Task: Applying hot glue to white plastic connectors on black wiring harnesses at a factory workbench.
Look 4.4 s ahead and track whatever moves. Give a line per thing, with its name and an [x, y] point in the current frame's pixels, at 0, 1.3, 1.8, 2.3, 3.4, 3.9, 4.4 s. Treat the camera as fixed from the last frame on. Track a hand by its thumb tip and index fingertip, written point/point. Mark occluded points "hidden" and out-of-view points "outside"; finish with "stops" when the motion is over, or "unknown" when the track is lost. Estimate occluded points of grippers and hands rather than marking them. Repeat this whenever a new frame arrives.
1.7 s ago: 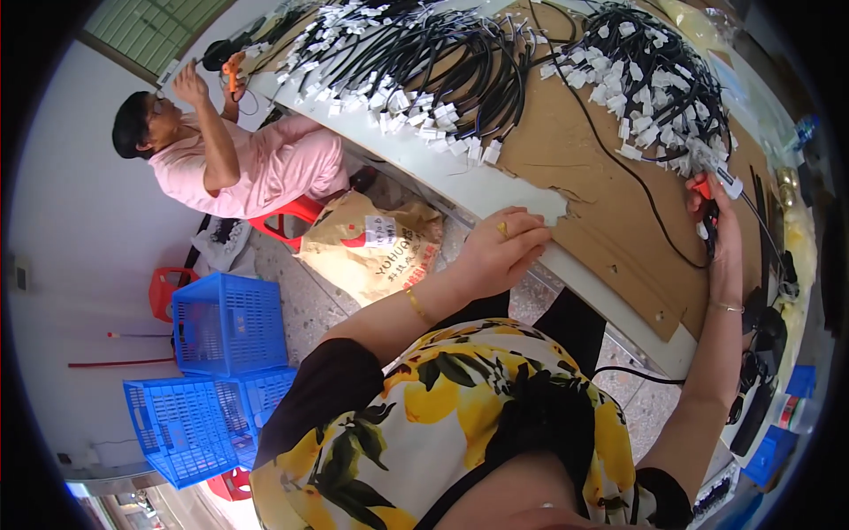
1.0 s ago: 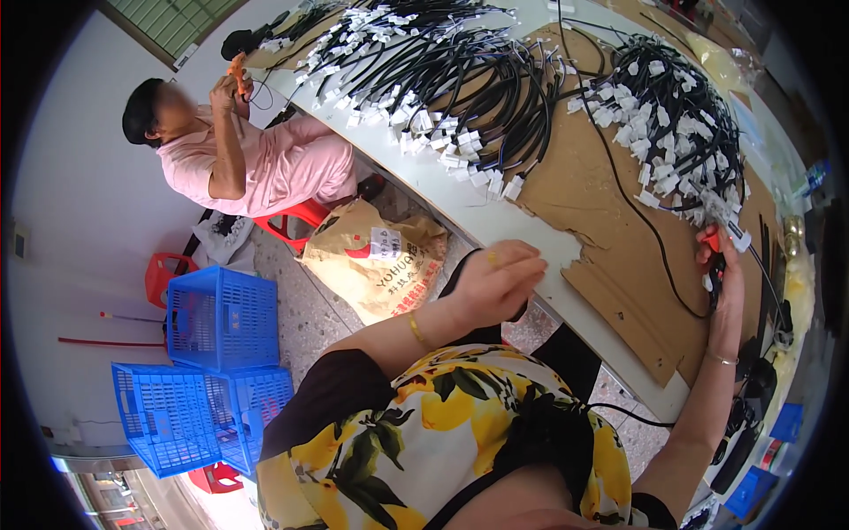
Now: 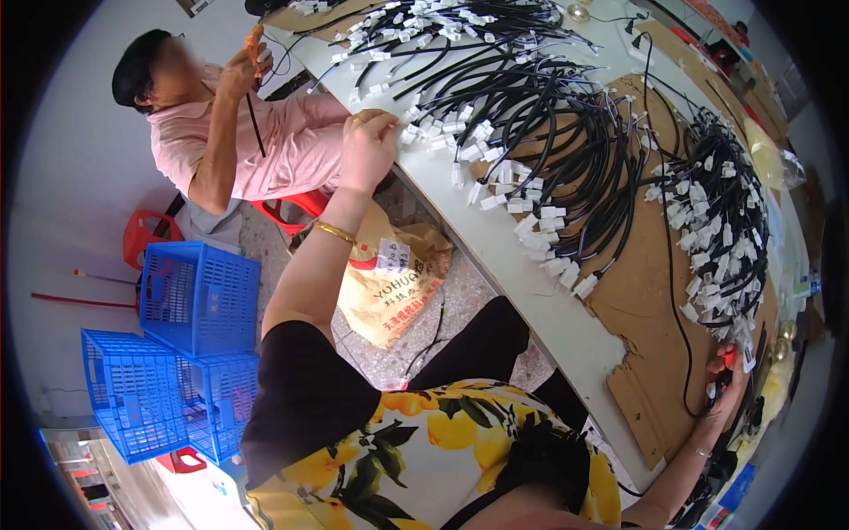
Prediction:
left hand: [386, 126]/[391, 122] [383, 82]/[380, 84] [516, 54]/[517, 52] [639, 179]/[641, 174] [631, 119]/[627, 103] [698, 191]/[696, 176] [700, 240]/[700, 229]

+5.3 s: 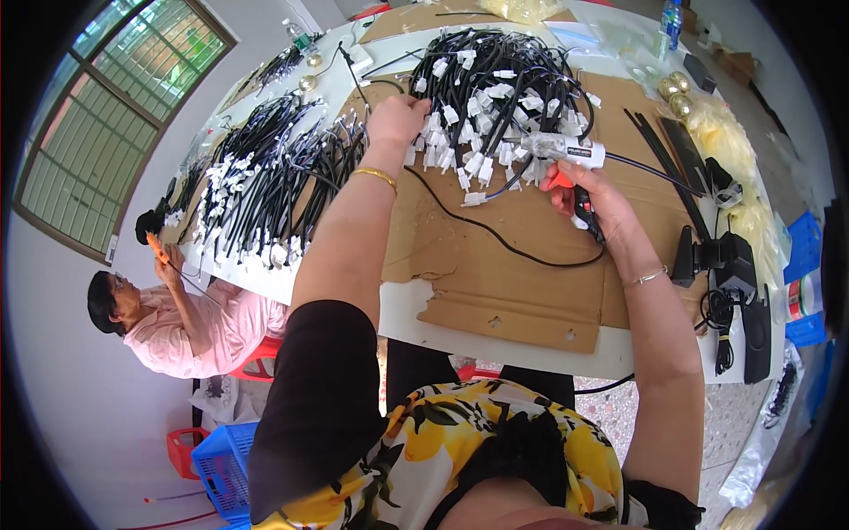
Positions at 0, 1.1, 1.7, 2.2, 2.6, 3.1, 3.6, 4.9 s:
white hot glue gun with red trigger: [570, 151] [583, 145] [589, 138] [599, 139] [613, 134] [616, 133] [577, 114] [540, 155]
black wiring harness with white connector: [427, 95] [426, 69] [447, 98] [462, 120] [469, 124] [460, 120] [497, 129] [460, 115]
left hand: [426, 102]/[416, 109] [431, 68]/[438, 67] [429, 16]/outside [459, 152]/[464, 139] [482, 164]/[485, 145] [471, 168]/[469, 155] [474, 183]/[475, 159] [460, 171]/[452, 155]
right hand: [563, 161]/[554, 173] [579, 152]/[566, 162] [582, 144]/[571, 149] [594, 142]/[582, 150] [612, 140]/[598, 145] [613, 142]/[597, 147] [566, 132]/[553, 136] [521, 187]/[526, 173]

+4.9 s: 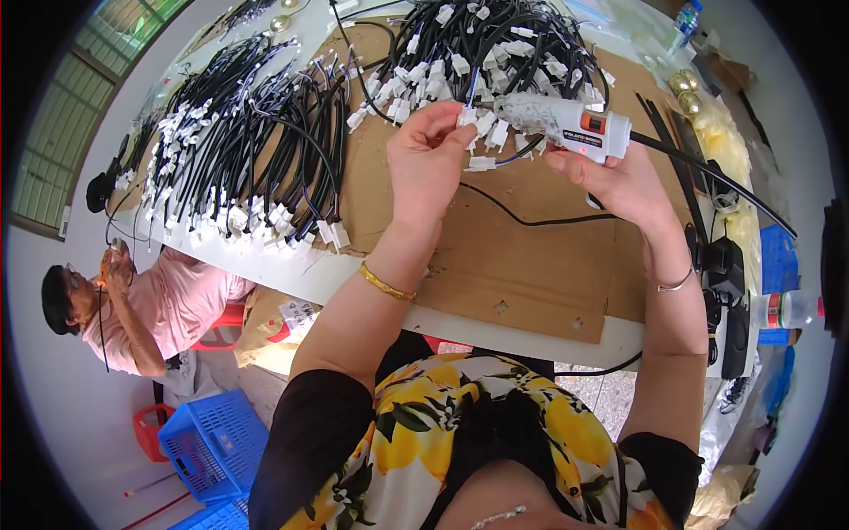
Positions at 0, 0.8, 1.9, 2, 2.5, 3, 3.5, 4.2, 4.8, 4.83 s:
white hot glue gun with red trigger: [577, 127] [565, 127] [567, 127] [567, 127] [572, 119] [575, 117] [570, 120] [564, 128] stops
black wiring harness with white connector: [480, 64] [489, 68] [498, 68] [499, 68] [494, 66] [493, 63] [509, 71] [512, 79] stops
left hand: [471, 128]/[463, 108] [471, 130]/[463, 110] [470, 132]/[456, 120] [469, 132]/[454, 120] [469, 129]/[458, 116] [472, 130]/[448, 115] [474, 132]/[447, 116] stops

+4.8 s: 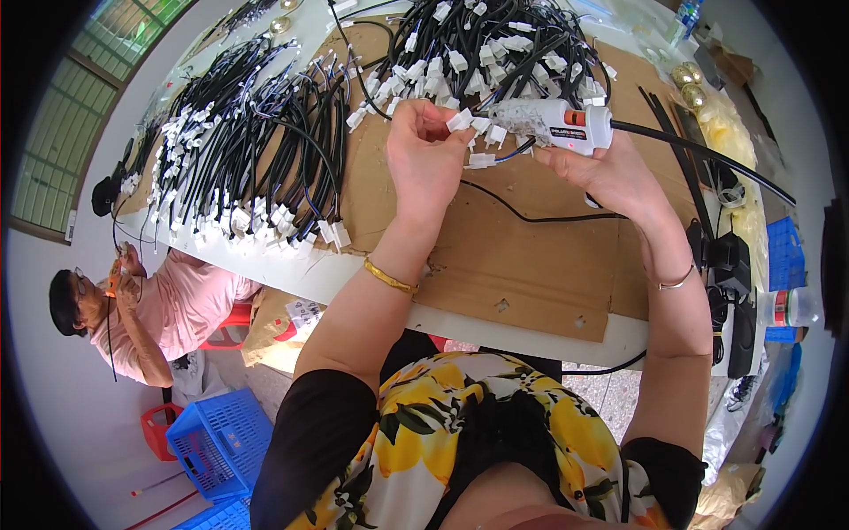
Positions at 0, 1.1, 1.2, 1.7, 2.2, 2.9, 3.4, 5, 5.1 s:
black wiring harness with white connector: [509, 79] [515, 90] [517, 88] [518, 88] [516, 88] [513, 82] [504, 74] [477, 64] [477, 64]

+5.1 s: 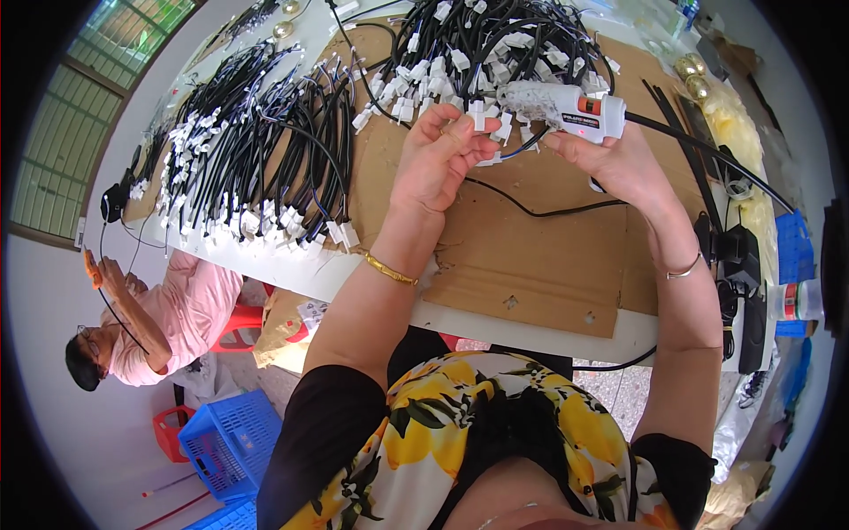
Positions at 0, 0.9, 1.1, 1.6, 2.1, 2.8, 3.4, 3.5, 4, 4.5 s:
black wiring harness with white connector: [479, 61] [475, 61] [476, 61] [489, 63] [515, 75] [516, 75] [498, 64] [496, 63] [477, 67] [491, 70]
left hand: [467, 118]/[460, 112] [467, 122]/[452, 113] [471, 122]/[454, 113] [481, 128]/[458, 117] [484, 130]/[454, 114] [479, 129]/[450, 115] [474, 120]/[447, 112] stops

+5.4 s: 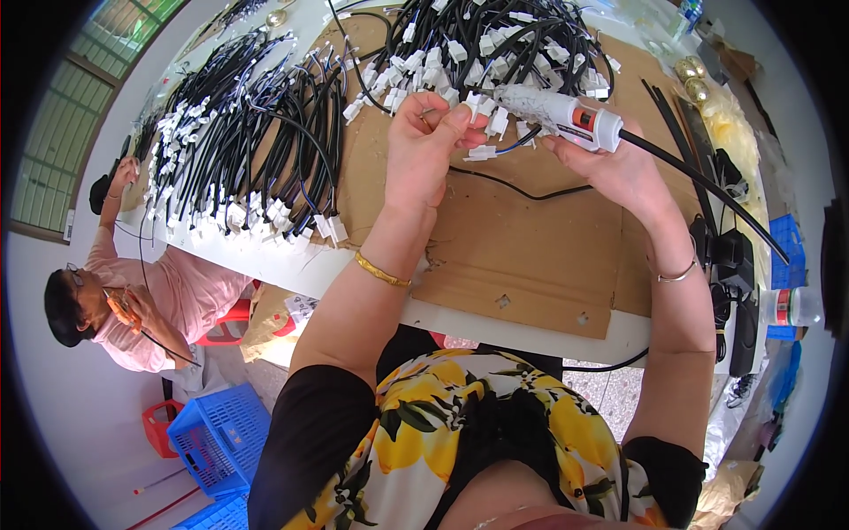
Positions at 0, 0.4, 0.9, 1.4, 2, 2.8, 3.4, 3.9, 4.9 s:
white hot glue gun with red trigger: [570, 118] [570, 118] [567, 119] [568, 117] [567, 118] [566, 119] [592, 99] [590, 110] [617, 95]
black wiring harness with white connector: [494, 56] [491, 54] [493, 55] [503, 57] [475, 56] [477, 55] [484, 52] [489, 55] hidden
left hand: [464, 108]/[450, 105] [459, 108]/[448, 103] [464, 107]/[453, 104] [467, 111]/[453, 107] [462, 108]/[449, 105] [453, 108]/[450, 103] [460, 109]/[432, 102] [456, 108]/[425, 103] unknown
right hand: [553, 143]/[557, 117] [553, 146]/[556, 117] [551, 146]/[557, 118] [551, 145]/[558, 118] [554, 143]/[558, 118] [552, 145]/[558, 114] [568, 124]/[567, 111] [566, 137]/[563, 116] [592, 122]/[590, 116]

